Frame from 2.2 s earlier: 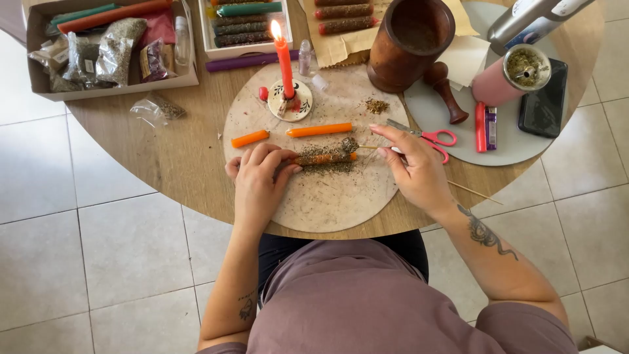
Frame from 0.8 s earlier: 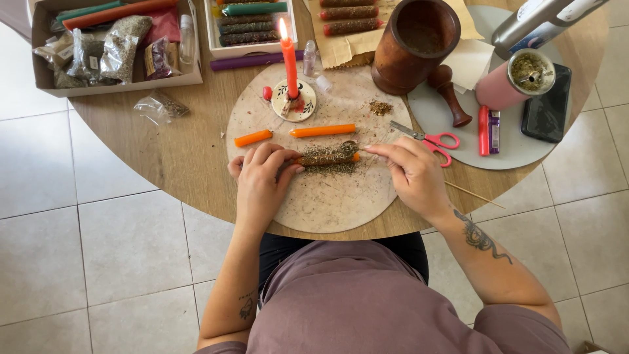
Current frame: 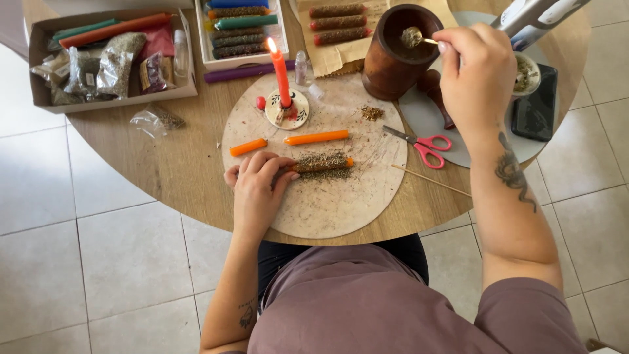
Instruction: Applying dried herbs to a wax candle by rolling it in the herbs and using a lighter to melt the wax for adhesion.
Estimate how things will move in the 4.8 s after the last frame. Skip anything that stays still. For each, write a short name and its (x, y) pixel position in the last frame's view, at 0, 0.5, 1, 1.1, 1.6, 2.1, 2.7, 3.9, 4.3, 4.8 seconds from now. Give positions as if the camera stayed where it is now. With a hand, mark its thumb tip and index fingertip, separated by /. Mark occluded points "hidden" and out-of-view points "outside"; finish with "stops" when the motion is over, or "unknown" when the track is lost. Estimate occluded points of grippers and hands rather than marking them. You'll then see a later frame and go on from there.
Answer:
left hand: (295, 172)/(293, 163) (296, 181)/(286, 160) (320, 204)/(294, 165) (322, 211)/(295, 172) (323, 212)/(298, 176) (334, 225)/(298, 169) (338, 203)/(296, 149) (344, 231)/(306, 169) (349, 226)/(307, 163) (342, 234)/(301, 170)
right hand: (448, 42)/(439, 39) (364, 179)/(359, 158) (343, 188)/(347, 155) (346, 194)/(350, 161) (345, 207)/(349, 168) (342, 206)/(348, 165) (339, 191)/(345, 148) (339, 209)/(346, 163) (337, 205)/(343, 159) (343, 215)/(350, 168)

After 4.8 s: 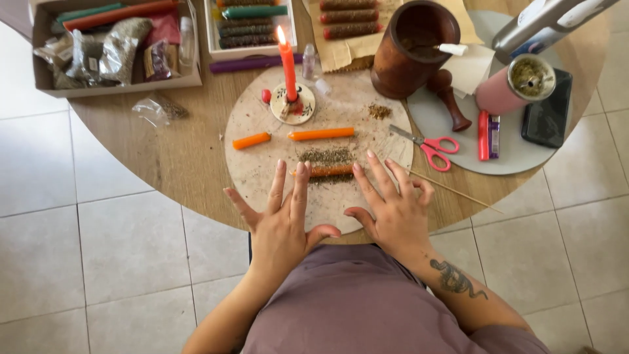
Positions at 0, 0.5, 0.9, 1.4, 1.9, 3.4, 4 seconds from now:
herb-coated orange candle: (326, 170) (324, 162) (325, 161) (323, 149) (322, 158) (314, 160) (319, 160)
left hand: (343, 234)/(304, 167) (342, 218)/(304, 155) (294, 173)/(290, 155) (302, 154)/(294, 149) (302, 160)/(297, 155) stops
right hand: (344, 214)/(354, 167) (343, 202)/(353, 158) (362, 181)/(365, 172) (345, 178)/(344, 164) (338, 173)/(342, 171) (320, 154)/(322, 153) (338, 153)/(341, 151)

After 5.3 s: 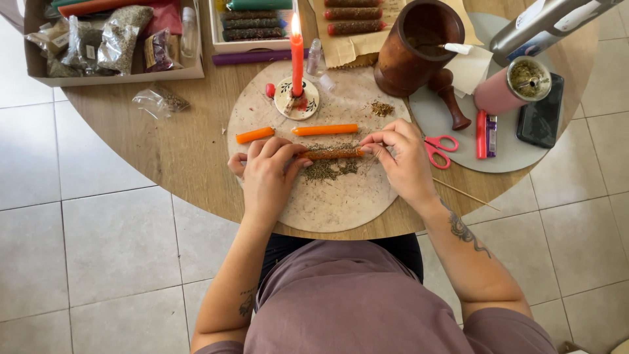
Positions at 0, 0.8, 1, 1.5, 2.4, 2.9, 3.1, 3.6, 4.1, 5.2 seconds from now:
herb-coated orange candle: (331, 153) (323, 155) stops
right hand: (362, 144)/(363, 142) (339, 146)/(341, 145) (334, 148)/(337, 146) (322, 148)/(325, 147) (304, 152)/(307, 148) (312, 152)/(313, 147) (337, 173)/(337, 167) (329, 173)/(332, 170) (310, 149)/(316, 147) (329, 149)/(333, 145)

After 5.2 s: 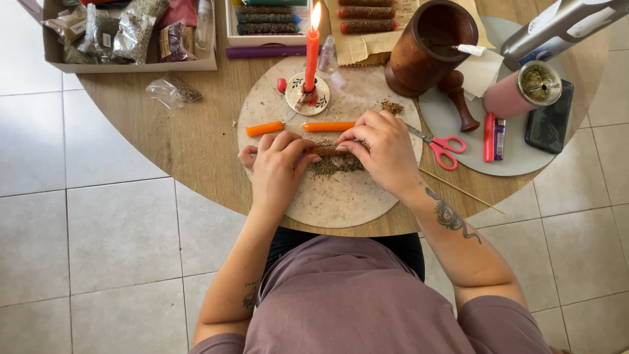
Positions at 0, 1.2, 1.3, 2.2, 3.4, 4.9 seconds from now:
right hand: (339, 144)/(344, 141) (360, 153)/(361, 147) (369, 162)/(369, 157) (348, 167)/(351, 165) (335, 145)/(339, 143) (329, 142)/(330, 140)

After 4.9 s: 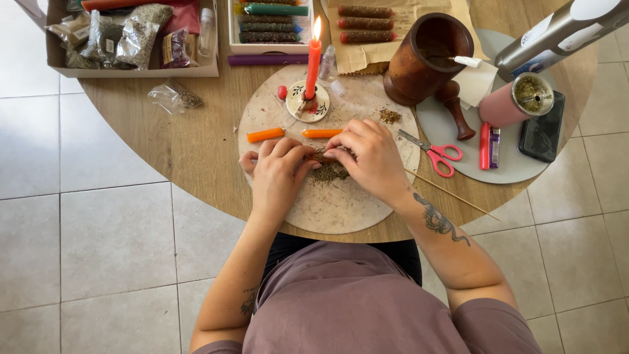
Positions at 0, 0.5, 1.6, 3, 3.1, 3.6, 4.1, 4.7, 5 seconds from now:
herb-coated orange candle: (326, 157) (335, 157) (338, 156) (338, 157) (336, 156) (331, 158) (322, 158) (338, 155) (343, 157)
right hand: (329, 148)/(331, 146) (355, 151)/(358, 150) (341, 173)/(347, 171) (360, 148)/(363, 148) (349, 148)/(351, 148) (335, 149)/(340, 146) (318, 150)/(323, 146) (369, 159)/(370, 161) (377, 165)/(380, 166)

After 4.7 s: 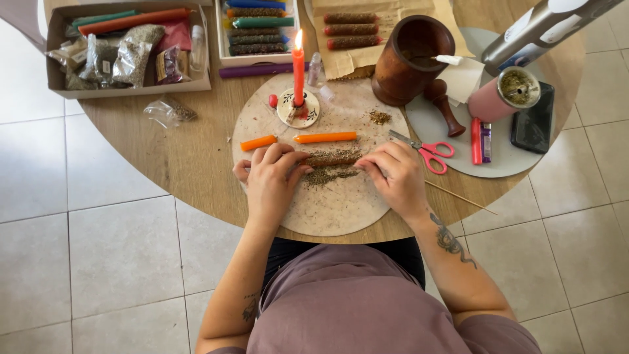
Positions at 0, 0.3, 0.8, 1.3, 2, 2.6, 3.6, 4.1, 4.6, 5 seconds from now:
right hand: (358, 161)/(360, 163) (368, 167)/(371, 168) (370, 170)/(372, 168) (375, 164)/(378, 162) (385, 161)/(386, 157) (448, 151)/(455, 154) (450, 151)/(455, 144) (458, 154)/(451, 166) (394, 159)/(392, 155) (397, 159)/(394, 156)

